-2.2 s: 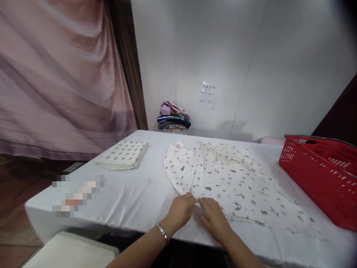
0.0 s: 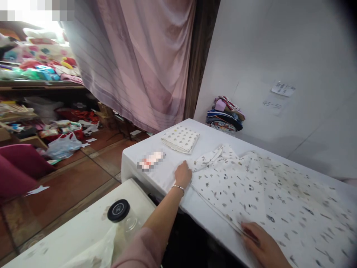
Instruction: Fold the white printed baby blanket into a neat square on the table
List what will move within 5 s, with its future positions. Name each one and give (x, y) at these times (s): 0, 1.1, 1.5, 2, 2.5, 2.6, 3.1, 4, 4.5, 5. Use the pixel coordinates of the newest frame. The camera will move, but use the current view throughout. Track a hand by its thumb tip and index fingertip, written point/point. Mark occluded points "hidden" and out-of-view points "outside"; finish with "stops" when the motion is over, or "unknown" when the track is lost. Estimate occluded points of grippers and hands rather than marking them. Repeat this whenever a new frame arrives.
white printed baby blanket: (268, 197) (278, 208) (281, 209) (284, 211) (285, 212) (285, 212) (281, 209) (248, 190) (230, 178) (226, 173)
left hand: (189, 170)/(188, 165) (199, 181)/(200, 171) (198, 178)/(197, 169) (200, 179)/(201, 176) (200, 184)/(203, 178) (200, 185)/(203, 178) (195, 171)/(195, 170) (174, 167)/(173, 164) (175, 167)/(173, 166) (166, 164)/(162, 162)
right hand: (241, 232)/(238, 226) (205, 181)/(207, 181) (205, 186)/(205, 181) (203, 183)/(204, 183) (204, 184)/(203, 185) (204, 185)/(203, 187) (209, 191)/(204, 182) (234, 153)/(230, 155) (221, 147)/(224, 148) (225, 129)/(225, 127)

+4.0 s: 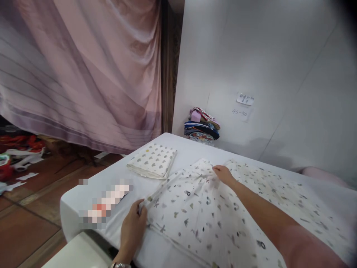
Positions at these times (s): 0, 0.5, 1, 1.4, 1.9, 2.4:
white printed baby blanket: (234, 216) (214, 202) (209, 199) (195, 190) (198, 193) (216, 189)
left hand: (144, 206)/(143, 201) (145, 206)/(143, 203) (130, 208)/(125, 204) (129, 222)/(129, 213) unknown
right hand: (215, 170)/(211, 172) (202, 162)/(205, 162) (202, 144)/(202, 141) (182, 140)/(186, 134) (174, 156)/(177, 159) (175, 179)/(173, 172)

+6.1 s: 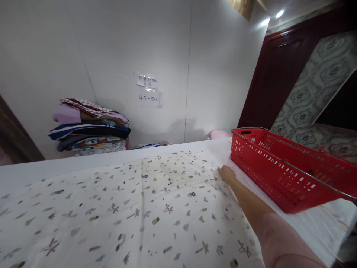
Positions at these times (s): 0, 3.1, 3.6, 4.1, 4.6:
white printed baby blanket: (142, 208) hidden (136, 252) (132, 255) outside

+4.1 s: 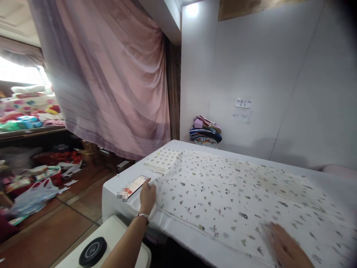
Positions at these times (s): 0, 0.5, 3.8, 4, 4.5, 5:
white printed baby blanket: (237, 194) (256, 199) (285, 205) (283, 205) (288, 205) (281, 207)
left hand: (152, 186)/(150, 179) (201, 202)/(204, 189) (239, 223)/(238, 221) (238, 225)/(237, 223) (244, 226)/(242, 226) (241, 232)/(241, 232)
right hand: (272, 241)/(267, 228) (206, 194)/(201, 197) outside outside outside outside

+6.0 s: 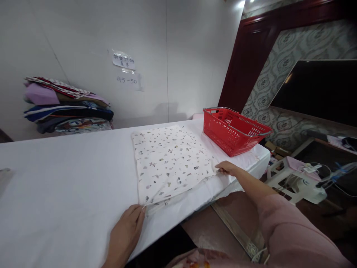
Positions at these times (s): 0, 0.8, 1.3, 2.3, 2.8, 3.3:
white printed baby blanket: (169, 160) (170, 161) (170, 161) (176, 159) (176, 161) (138, 188)
left hand: (144, 211)/(146, 211) (145, 212)/(147, 211) (145, 213)/(147, 210) (147, 216)/(150, 212) (144, 215)/(144, 210) (22, 217)/(26, 214)
right hand: (215, 167)/(220, 170) (219, 166)/(220, 165) (214, 169)/(219, 168) (221, 164)/(223, 164) (220, 168)/(219, 165) (156, 251)/(152, 216)

